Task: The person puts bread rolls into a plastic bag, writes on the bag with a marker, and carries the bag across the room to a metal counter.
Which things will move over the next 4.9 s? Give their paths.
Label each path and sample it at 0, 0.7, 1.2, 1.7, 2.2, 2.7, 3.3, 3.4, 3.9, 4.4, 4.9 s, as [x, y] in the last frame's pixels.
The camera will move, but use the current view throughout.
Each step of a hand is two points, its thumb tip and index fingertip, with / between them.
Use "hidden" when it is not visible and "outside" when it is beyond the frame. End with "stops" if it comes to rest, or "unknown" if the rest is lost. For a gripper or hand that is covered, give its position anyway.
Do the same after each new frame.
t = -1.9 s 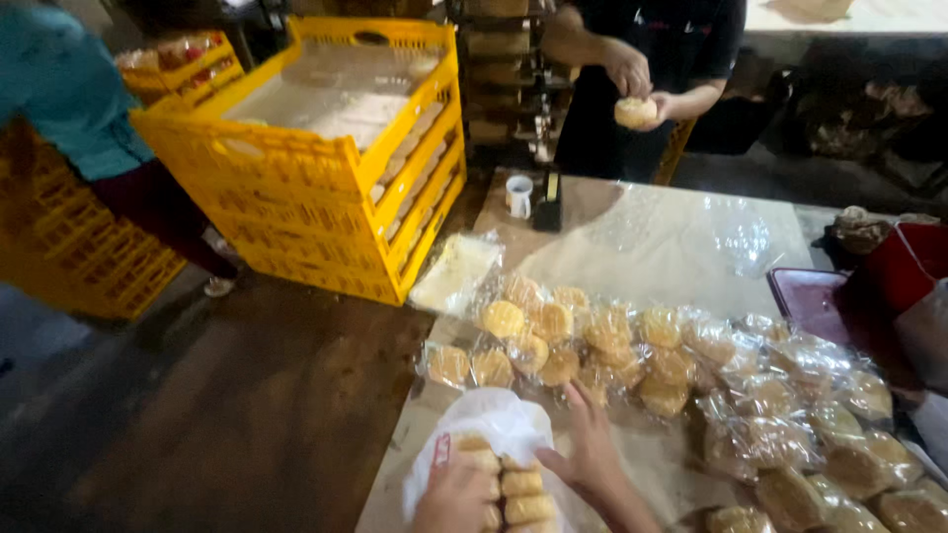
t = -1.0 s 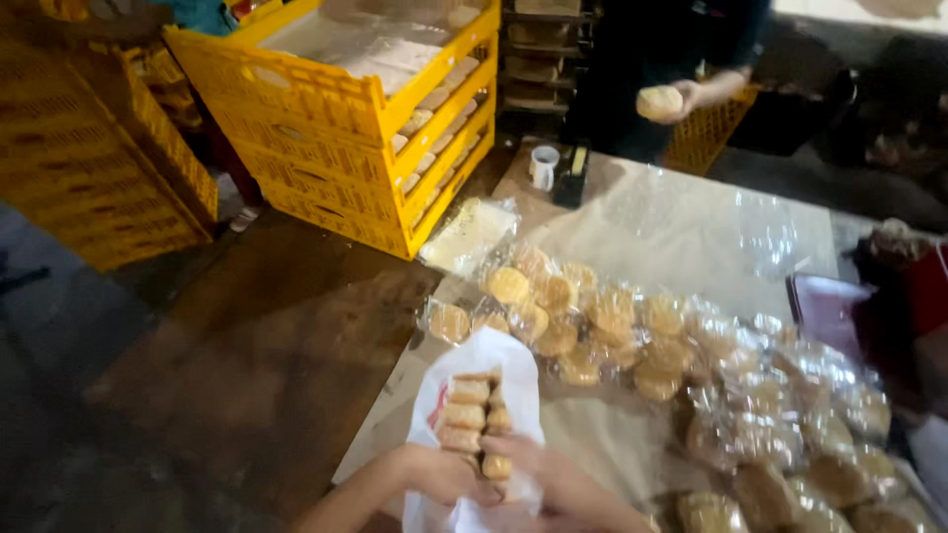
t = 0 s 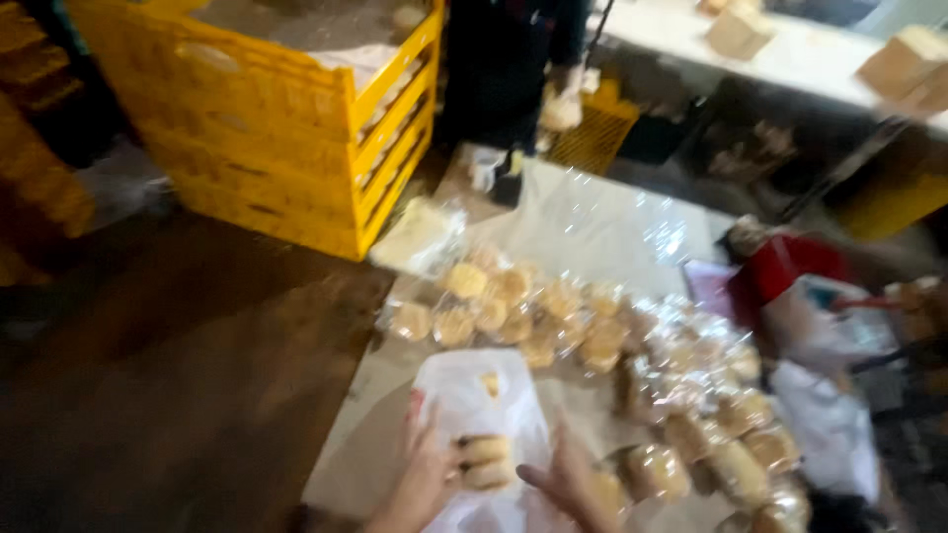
white plastic bag: [478, 437] [483, 424] [471, 437] [480, 438] [473, 447] [474, 441] [482, 413] [477, 409] [474, 434] [479, 405] [481, 400]
left hand: [458, 468]/[458, 448] [461, 389]/[468, 381] [447, 361]/[446, 345] [453, 528]/[462, 517] outside/[459, 532] [419, 445]/[419, 441] [406, 441]/[409, 414] [407, 437]/[407, 416] [496, 412]/[498, 402] [480, 372]/[478, 362] [489, 377]/[484, 365]
right hand: [530, 456]/[559, 407] [536, 439]/[523, 433] [535, 428]/[537, 413] [522, 455]/[521, 429] outside/[506, 522] [531, 448]/[533, 411] [542, 384]/[546, 390] [543, 380]/[548, 386] [487, 389]/[487, 346] [518, 319]/[512, 298] [511, 305]/[507, 292]

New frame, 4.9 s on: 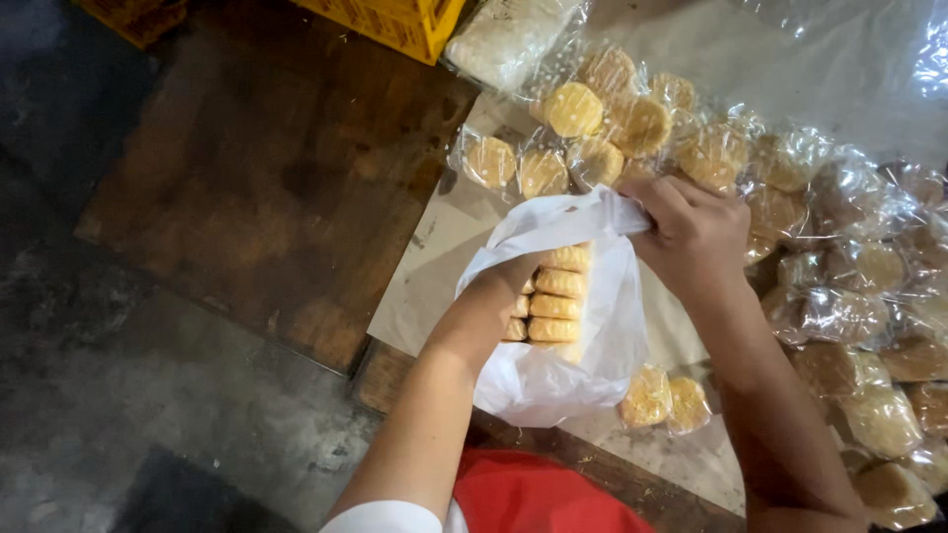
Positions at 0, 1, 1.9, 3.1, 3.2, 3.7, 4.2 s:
white plastic bag: [555, 308] [535, 330] [533, 300] [545, 341] [542, 342] [532, 333] [532, 324]
left hand: [577, 264]/[574, 246] [586, 263]/[580, 241] [484, 260]/[499, 255] [487, 456]/[487, 454] [483, 457]/[481, 456] [517, 457]/[495, 420] [501, 268]/[522, 251]
right hand: [629, 204]/[627, 187] [599, 246]/[597, 217] [627, 273]/[621, 262] [583, 477]/[557, 445] [591, 478]/[569, 457] [494, 421]/[488, 380] [508, 401]/[496, 375]

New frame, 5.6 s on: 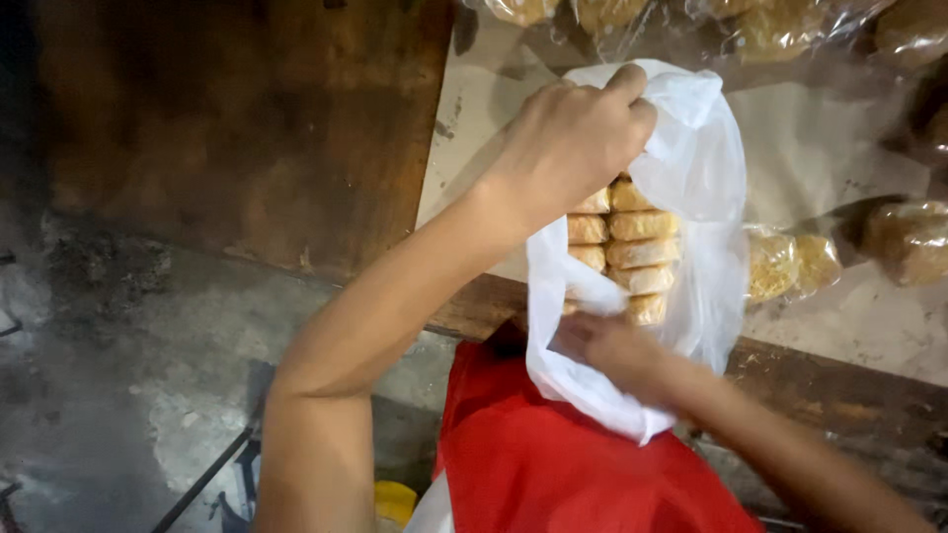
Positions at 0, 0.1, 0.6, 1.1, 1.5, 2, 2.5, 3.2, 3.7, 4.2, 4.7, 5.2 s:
white plastic bag: [637, 244] [636, 241] [627, 224] [642, 215] [661, 239] [631, 241] [633, 236] [660, 221] [639, 244] [625, 243] [648, 272] [664, 282]
wrapped yellow bread rolls: [812, 262] [812, 262] [812, 262] [812, 262] [812, 262] [812, 262] [812, 262] [812, 262] [812, 262] [812, 262] [753, 264] [810, 311]
left hand: [617, 128]/[605, 129] [615, 124]/[605, 126] [615, 107]/[597, 95] [642, 101]/[632, 100] [564, 204]/[636, 118] [557, 198]/[566, 173] [573, 169]/[635, 112] [653, 270]/[668, 225] [645, 411]/[651, 394] [647, 422]/[663, 409] [672, 437]/[670, 391] [613, 155]/[643, 102]
right hand: [586, 352]/[561, 331] [591, 321]/[569, 300] [594, 272]/[568, 258] [594, 184]/[598, 167] [563, 340]/[549, 320] [596, 333]/[560, 307] [597, 292]/[564, 266] [708, 118]/[708, 88] [664, 195]/[660, 172] [635, 316]/[634, 303] [724, 278]/[761, 210] [789, 321]/[774, 254]

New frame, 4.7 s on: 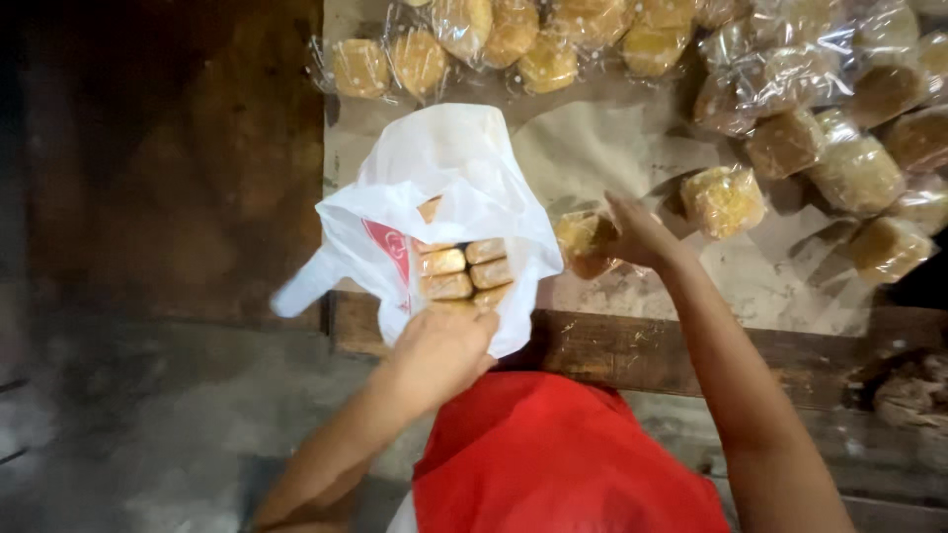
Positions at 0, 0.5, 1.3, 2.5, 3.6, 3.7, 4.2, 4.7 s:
white plastic bag: [441, 230] [465, 239] [426, 209] [409, 208] [442, 198] [450, 200] [440, 197] [444, 194]
wrapped yellow bread rolls: [615, 240] [626, 255] [439, 203] hidden hidden hidden hidden hidden
wrapped yellow bread rolls: [579, 240] [579, 240] [579, 240] [527, 262] hidden hidden hidden hidden
wrapped golden bread rolls: [723, 200] [723, 200] [723, 200] [723, 200] [703, 185] [683, 199] [460, 167] hidden
wrapped brown bread rolls: [784, 144] [784, 144] [784, 144] [784, 144] [784, 144] [784, 144] [784, 144] [704, 186]
left hand: [494, 370]/[489, 330] [390, 146]/[390, 102] [425, 163]/[436, 148] [420, 144]/[418, 112] [447, 163]/[446, 117] [448, 162]/[445, 114] [448, 147]/[440, 106] [459, 136]/[452, 96]
right hand: [589, 255]/[606, 193] [598, 262]/[591, 215] [466, 193]/[454, 177] [541, 257]/[519, 241] [694, 193]/[711, 180] [666, 205]/[681, 182] [470, 199]/[465, 164] [686, 197]/[724, 156]

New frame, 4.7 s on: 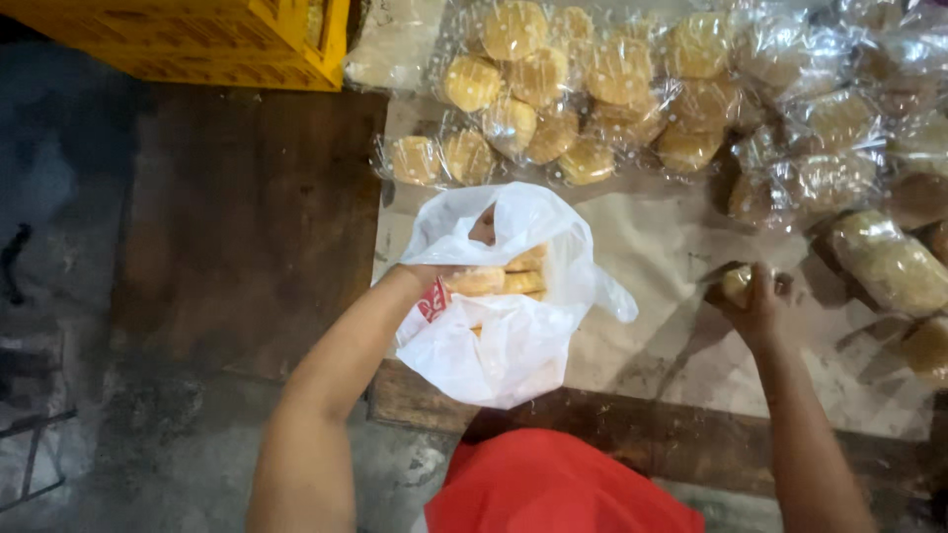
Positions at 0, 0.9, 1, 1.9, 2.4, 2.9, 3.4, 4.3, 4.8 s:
white plastic bag: [496, 293] [498, 303] [499, 293] [472, 307] [491, 312] [491, 320] [494, 303] [499, 296] [496, 294]
wrapped brown bread rolls: [745, 286] [533, 275] [533, 275] hidden hidden hidden hidden hidden hidden
wrapped pale bread rolls: [877, 255] [877, 255] [877, 255] [877, 255] [797, 282] [685, 306] hidden hidden hidden
wrapped yellow bread rolls: hidden hidden hidden [907, 281] [907, 281] [907, 281] [765, 313] [722, 322] [722, 322]
wrapped brown bread rolls: outside outside outside outside outside outside outside [934, 248] [823, 343]
wrapped brown bread rolls: [913, 193] [913, 193] [913, 193] [913, 193] [913, 193] [913, 193] [913, 193] [913, 193] [819, 266]
left hand: [513, 243]/[508, 207] [507, 249]/[504, 216] [505, 248]/[502, 215] [506, 447]/[502, 435] [537, 447]/[543, 427] [531, 459]/[550, 438] [532, 435]/[530, 420] [529, 417]/[558, 369] [528, 418]/[556, 366]
right hand: [727, 293]/[764, 256] [892, 274]/[926, 261] [874, 278]/[900, 267] [586, 302]/[580, 280] [778, 274]/[815, 250] [640, 294]/[639, 271] [809, 327]/[837, 298] [882, 264]/[926, 246] [892, 236]/[916, 219]

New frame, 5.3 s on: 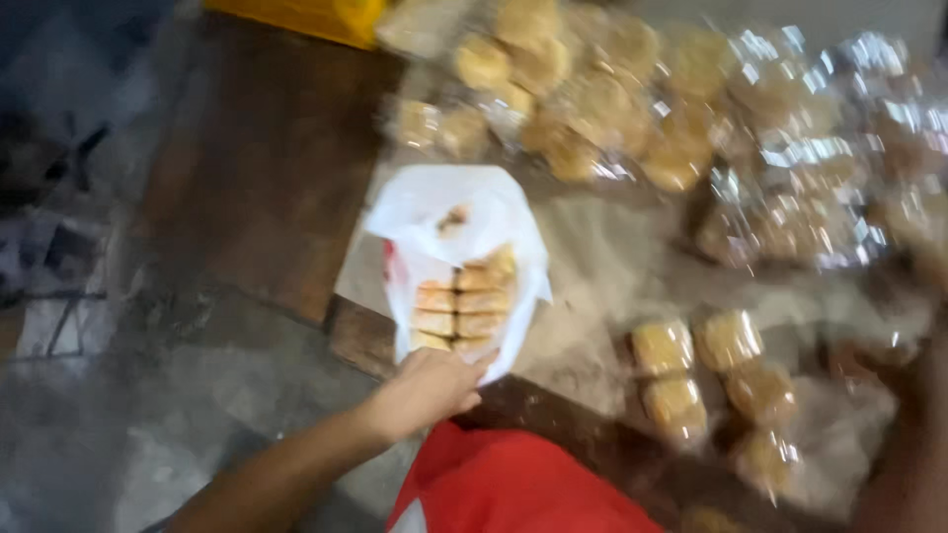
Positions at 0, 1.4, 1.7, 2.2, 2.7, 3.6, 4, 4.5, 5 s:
white plastic bag: [459, 269] [404, 290] [410, 281] [413, 292] [406, 285] [401, 267] [401, 269] [403, 265] [408, 264]
left hand: [474, 396]/[495, 348] [379, 171]/[394, 143] [371, 183]/[387, 158] [378, 198]/[386, 168] [371, 196]/[385, 180] [377, 179]/[395, 160] [374, 188]/[389, 173] stops

